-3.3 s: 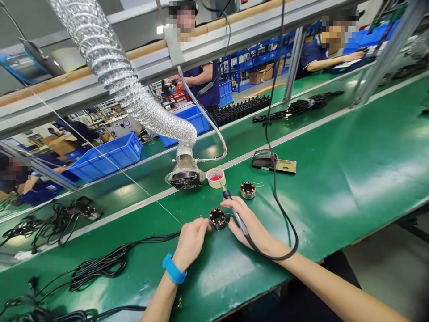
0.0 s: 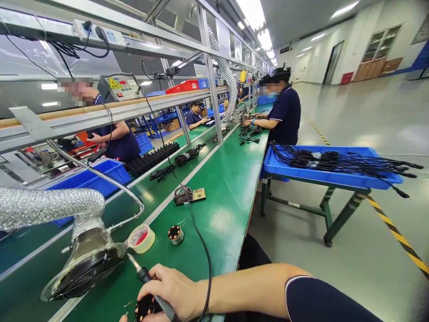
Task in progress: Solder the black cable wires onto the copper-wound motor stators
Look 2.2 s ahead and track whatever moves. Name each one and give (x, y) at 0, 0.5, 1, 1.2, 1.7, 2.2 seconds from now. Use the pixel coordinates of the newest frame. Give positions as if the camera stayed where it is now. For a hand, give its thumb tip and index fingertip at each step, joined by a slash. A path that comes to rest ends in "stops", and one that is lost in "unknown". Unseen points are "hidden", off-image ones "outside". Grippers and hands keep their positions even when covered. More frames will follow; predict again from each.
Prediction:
soldering iron: (153, 288) (152, 293) (150, 288) (147, 295) (140, 293) (141, 290)
copper-wound motor stator: (147, 309) (142, 308) (137, 302) (131, 308) (126, 304) (125, 300)
right hand: outside/(137, 300) (141, 321)/(134, 303) (140, 312)/(130, 301) (137, 311)/(126, 304) (133, 307)/(121, 304) (131, 313)/(122, 301)

